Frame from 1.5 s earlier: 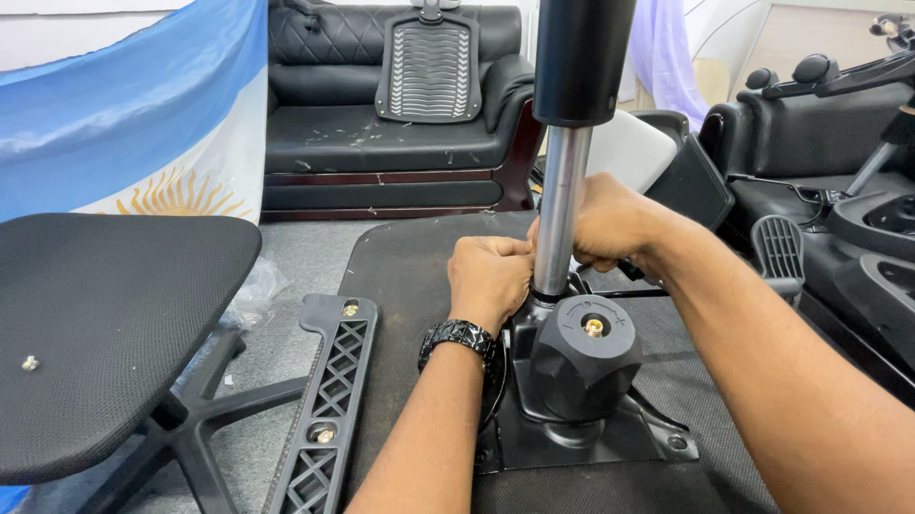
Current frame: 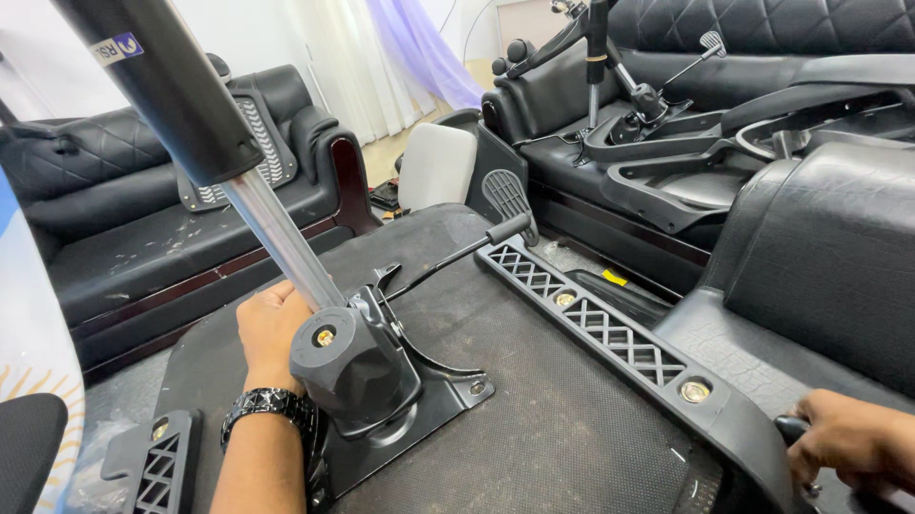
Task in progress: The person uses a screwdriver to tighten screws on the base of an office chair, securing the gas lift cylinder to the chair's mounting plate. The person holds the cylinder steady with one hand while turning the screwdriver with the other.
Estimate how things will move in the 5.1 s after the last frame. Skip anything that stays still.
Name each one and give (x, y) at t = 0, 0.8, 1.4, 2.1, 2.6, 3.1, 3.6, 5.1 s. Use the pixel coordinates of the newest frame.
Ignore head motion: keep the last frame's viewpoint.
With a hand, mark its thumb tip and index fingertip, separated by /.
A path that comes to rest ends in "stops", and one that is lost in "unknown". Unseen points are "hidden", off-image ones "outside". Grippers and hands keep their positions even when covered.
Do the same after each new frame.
black-handled screwdriver: (793, 435) (544, 222) (463, 349) hidden hidden hidden (463, 316) (291, 234)
left hand: (312, 285)/(325, 284) (305, 280)/(314, 281) (313, 276)/(323, 280) (317, 280)/(326, 284) (320, 283)/(329, 295) (301, 280)/(315, 289) (274, 270)/(284, 283) (291, 288)/(278, 275)
right hand: (806, 473)/(794, 451) (512, 252)/(539, 239) (377, 303)/(364, 281) (376, 296)/(367, 291) (369, 304)/(368, 297) (365, 293)/(372, 291) (351, 293)/(356, 298) (270, 190)/(292, 173)

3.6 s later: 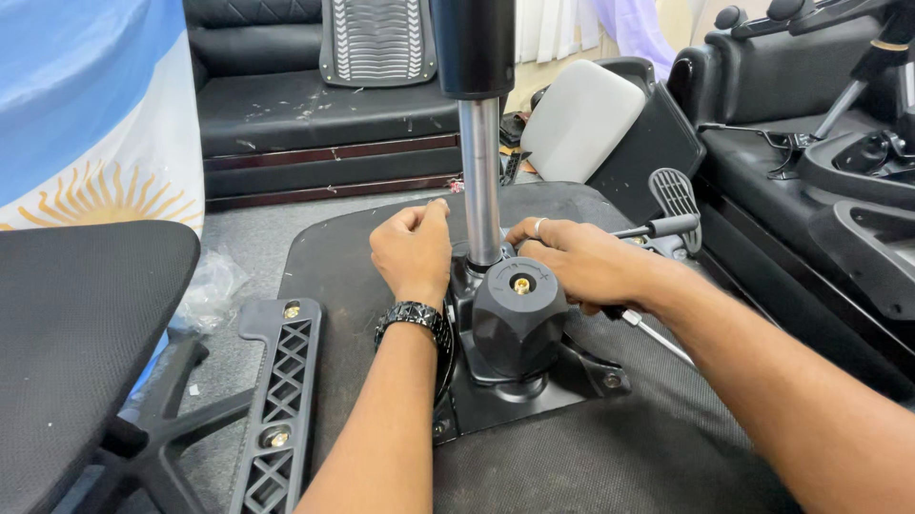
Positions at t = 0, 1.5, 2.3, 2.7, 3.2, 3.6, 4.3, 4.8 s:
black-handled screwdriver: (629, 316) (460, 166) (436, 147) (434, 153) (428, 151) (420, 155) stops
left hand: (438, 200)/(437, 214) (447, 222)/(433, 205) (387, 228)/(403, 241) (387, 226)/(402, 238) (388, 226)/(406, 239) (391, 227)/(406, 235) stops
right hand: (516, 250)/(508, 255) (460, 114)/(481, 102) (408, 111)/(450, 43) (402, 117)/(441, 53) (396, 116)/(435, 49) (384, 129)/(417, 53) (379, 127)/(415, 54) (376, 132)/(402, 60)

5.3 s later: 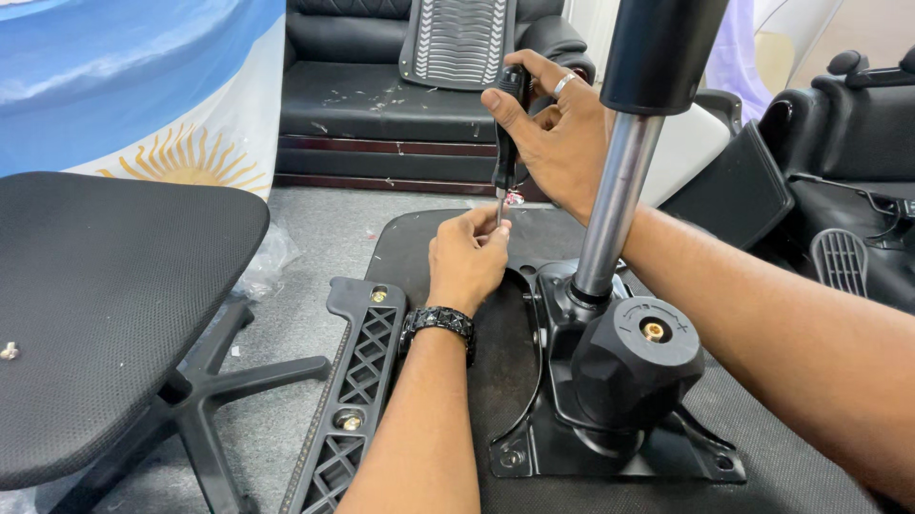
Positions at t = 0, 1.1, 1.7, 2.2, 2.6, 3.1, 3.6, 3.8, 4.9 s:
left hand: (503, 226)/(503, 211) (496, 233)/(502, 225) (500, 231)/(503, 222) (501, 235)/(505, 225) (501, 231)/(501, 220) (505, 230)/(501, 221) (500, 231)/(497, 223) (499, 230)/(495, 221) (498, 237)/(497, 232)
right hand: (486, 99)/(510, 65) (482, 109)/(501, 66) (494, 104)/(500, 94) (481, 70)/(508, 111) (465, 64)/(486, 104) (473, 78)/(501, 108) (479, 67)/(510, 99) (469, 75)/(487, 104) (482, 105)/(485, 79)

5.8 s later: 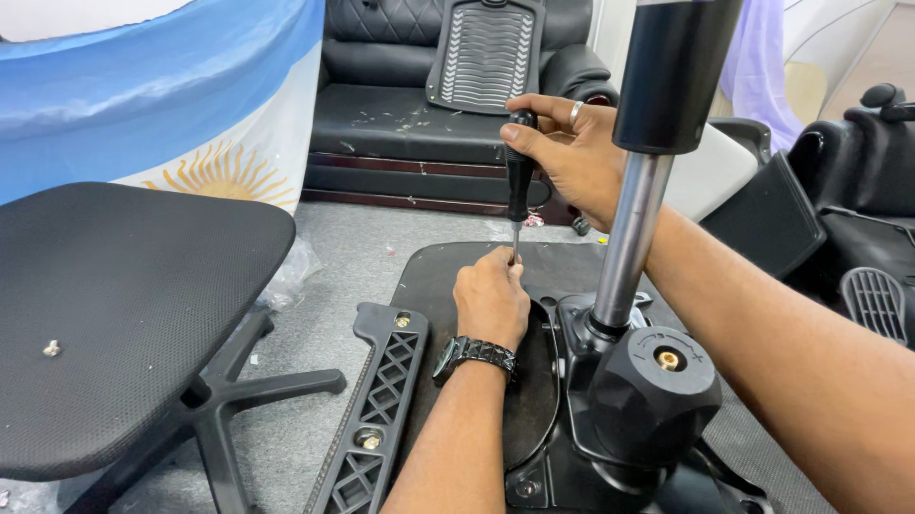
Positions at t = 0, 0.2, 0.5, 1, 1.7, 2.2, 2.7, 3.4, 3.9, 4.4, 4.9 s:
left hand: (518, 263)/(517, 259) (516, 267)/(517, 260) (516, 271)/(516, 261) (518, 264)/(516, 256) (505, 282)/(510, 284) (509, 283)/(510, 285) (506, 282)/(509, 287) (509, 290)/(509, 286) stops
right hand: (506, 135)/(510, 107) (515, 130)/(510, 105) (507, 133)/(511, 115) (522, 122)/(510, 110) (521, 118)/(503, 106) (511, 123)/(497, 107) (506, 128)/(505, 103) (519, 119)/(507, 106) stops

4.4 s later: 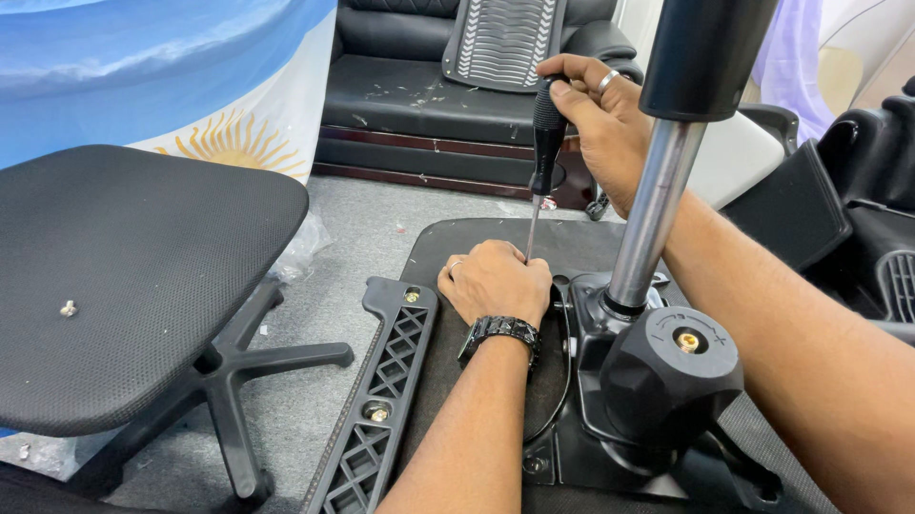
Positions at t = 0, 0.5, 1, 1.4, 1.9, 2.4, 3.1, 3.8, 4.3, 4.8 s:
right hand: (549, 88)/(538, 74) (550, 87)/(534, 73) (550, 89)/(534, 76) (546, 89)/(533, 69) (555, 73)/(534, 73) (550, 84)/(535, 74) (551, 85)/(542, 67) (548, 86)/(544, 70) (531, 96)/(538, 74) (546, 79)/(538, 73)

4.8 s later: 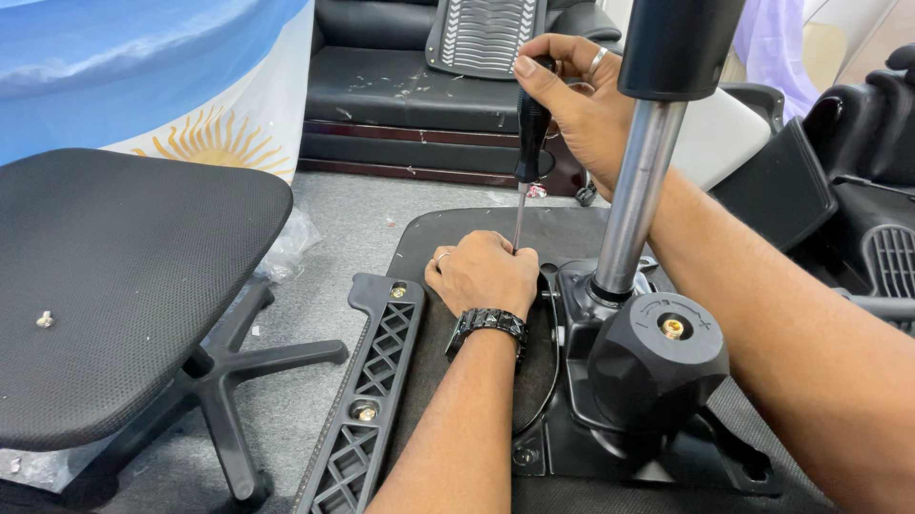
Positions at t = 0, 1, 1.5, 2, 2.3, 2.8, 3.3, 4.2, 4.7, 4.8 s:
right hand: (524, 64)/(516, 58) (521, 71)/(513, 57) (518, 80)/(513, 55) (523, 90)/(531, 53) (532, 79)/(530, 49) (542, 57)/(536, 46) (560, 57)/(539, 48) (529, 71)/(531, 46) (531, 65)/(526, 39) (540, 64)/(528, 38)

